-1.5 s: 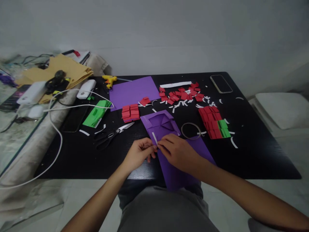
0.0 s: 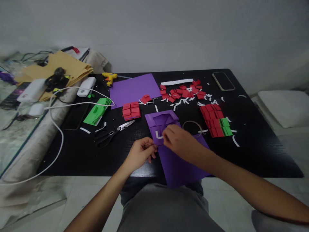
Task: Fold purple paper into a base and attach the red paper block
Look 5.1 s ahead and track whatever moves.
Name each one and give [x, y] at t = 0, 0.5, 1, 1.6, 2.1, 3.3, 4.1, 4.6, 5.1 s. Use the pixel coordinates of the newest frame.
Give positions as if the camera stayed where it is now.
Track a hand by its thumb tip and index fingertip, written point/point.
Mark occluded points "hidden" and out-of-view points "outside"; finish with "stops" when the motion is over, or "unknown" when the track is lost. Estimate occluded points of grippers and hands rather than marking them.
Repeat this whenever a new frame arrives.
roll of double-sided tape: [192, 128] [192, 128] [192, 129] [183, 129] [175, 136] [166, 143] [164, 141] [162, 135] [162, 143]
black-handled scissors: [114, 131] [114, 131] [114, 131] [114, 131] [112, 130] [135, 143] [131, 141] [132, 139] [133, 145]
white tape backing strip: [158, 136] [195, 107] hidden hidden hidden hidden hidden hidden hidden
short white tape strip: hidden hidden hidden hidden hidden hidden hidden [162, 125] [160, 132]
left hand: [160, 146]/[155, 148] [153, 149]/[149, 154] [139, 142]/[139, 144] [107, 138]/[107, 133] [107, 141]/[103, 136] [130, 153]/[125, 144] [122, 152]/[119, 145] [126, 150]/[120, 144] [126, 151]/[119, 149]
right hand: [166, 135]/[165, 140] [202, 110]/[196, 109] [193, 136]/[184, 120] [183, 139]/[178, 117] [179, 143]/[174, 113] [167, 150]/[159, 121] [165, 146]/[159, 121] [160, 157]/[159, 118] [164, 167]/[156, 127]

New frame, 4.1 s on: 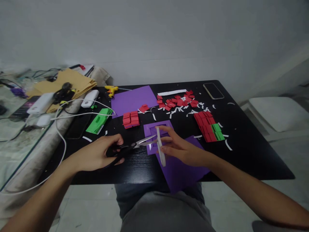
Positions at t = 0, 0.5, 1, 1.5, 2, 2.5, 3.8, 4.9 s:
roll of double-sided tape: [161, 147] [159, 142] [159, 149] [172, 147] [184, 130] stops
black-handled scissors: [130, 148] [131, 145] [133, 151] [124, 146] [113, 144] [104, 144] stops
short white tape strip: hidden [159, 131] [156, 138] [169, 131] [176, 116] [157, 117] [157, 124] [157, 125]
left hand: [123, 158]/[119, 151] [126, 156]/[121, 150] [126, 157]/[120, 155] [119, 153]/[113, 151] [106, 150]/[106, 146] [148, 125]/[147, 128] [153, 123]/[152, 126] [155, 124]/[150, 128]
right hand: [161, 151]/[156, 128] [157, 161]/[156, 126] [161, 170]/[153, 133] [175, 163]/[166, 126] [175, 134]/[173, 113] [166, 140]/[158, 113] [158, 137]/[157, 129] [157, 137]/[157, 128]

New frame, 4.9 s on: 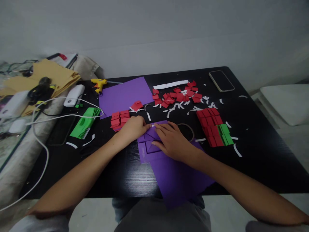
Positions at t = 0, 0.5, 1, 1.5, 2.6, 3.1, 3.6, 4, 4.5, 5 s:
roll of double-sided tape: [184, 133] [184, 133] [184, 133] [183, 130] [163, 155] [162, 150] [156, 150] [157, 156] [162, 177] [165, 183]
black-handled scissors: [89, 151] [89, 151] [101, 150] [104, 148] [119, 146] [124, 149] [124, 149] [123, 149] [123, 150] [120, 153]
left hand: [150, 125]/[144, 129] [145, 126]/[140, 131] [92, 153]/[95, 147] [96, 156]/[96, 152] [122, 163]/[110, 159] [123, 163]/[111, 162] [123, 164]/[112, 162] [122, 164]/[111, 162] [122, 165]/[111, 162] [120, 167]/[108, 164]
right hand: [152, 142]/[152, 130] [150, 142]/[149, 128] [177, 141]/[174, 121] [181, 136]/[173, 122] [163, 162]/[156, 136] [158, 173]/[158, 131] [158, 168]/[157, 130] [158, 171]/[155, 134] [180, 193]/[154, 144] [181, 203]/[170, 154]

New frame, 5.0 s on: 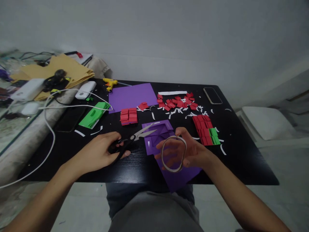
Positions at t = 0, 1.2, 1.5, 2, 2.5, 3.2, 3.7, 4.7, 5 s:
roll of double-sided tape: [174, 154] [161, 146] [161, 148] [162, 147] [181, 129] stops
black-handled scissors: [129, 140] [131, 146] [132, 147] [130, 147] [134, 148] [122, 143] [111, 139] stops
left hand: [130, 151]/[118, 149] [130, 155]/[118, 155] [130, 156]/[119, 158] [126, 153]/[116, 159] [121, 153]/[120, 155] [116, 151]/[110, 152] [103, 146]/[101, 145] [158, 142]/[157, 143] [162, 141]/[158, 145]
right hand: [185, 166]/[176, 137] [164, 160]/[159, 130] [164, 162]/[156, 136] [166, 160]/[158, 133] [170, 139]/[164, 133] [166, 144]/[164, 143] [170, 143]/[172, 147] [165, 152]/[159, 141] [166, 155]/[160, 141]

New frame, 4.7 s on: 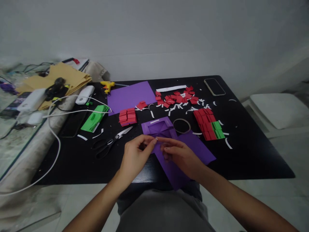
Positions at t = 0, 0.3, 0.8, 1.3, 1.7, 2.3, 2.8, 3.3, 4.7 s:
tiny white tape piece: [156, 139] [162, 139] [171, 146] [176, 145] [175, 145] [173, 144] hidden hidden [157, 163]
left hand: [156, 140]/[156, 142] [161, 140]/[158, 144] [160, 147]/[160, 149] [161, 145]/[161, 147] [162, 146]/[161, 147] [162, 142]/[163, 140] [152, 130]/[153, 130] [152, 128]/[152, 129] [146, 123]/[145, 125]
right hand: [164, 150]/[158, 140] [165, 153]/[159, 140] [170, 156]/[162, 149] [169, 159]/[162, 149] [169, 159]/[162, 148] [168, 158]/[162, 147] [167, 155]/[161, 147] [165, 152]/[160, 143] [172, 115]/[171, 115]

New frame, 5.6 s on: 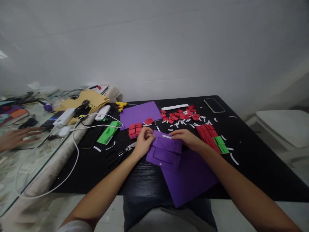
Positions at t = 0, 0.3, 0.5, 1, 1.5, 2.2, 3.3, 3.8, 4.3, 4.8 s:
folded purple paper base: [165, 151] [163, 157] [162, 158] [160, 156] [159, 155] [159, 156] [159, 156] [161, 153] [169, 138] [170, 133]
short white tape strip: [167, 137] [165, 142] [164, 141] [164, 140] [163, 140] hidden hidden [160, 139] hidden hidden
left hand: [155, 135]/[153, 133] [161, 140]/[162, 140] [162, 142]/[163, 141] [163, 142]/[162, 141] [163, 141]/[162, 142] [162, 140]/[161, 143] [162, 140]/[160, 143] [157, 138]/[156, 140] [145, 125]/[144, 129] [162, 143]/[161, 146]
right hand: [171, 138]/[168, 137] [167, 142]/[164, 138] [166, 143]/[164, 139] [165, 143]/[165, 139] [164, 143]/[166, 134] [163, 144]/[166, 135] [163, 145]/[165, 135] [165, 142]/[167, 133] [178, 129]/[178, 123] [181, 125]/[181, 120]

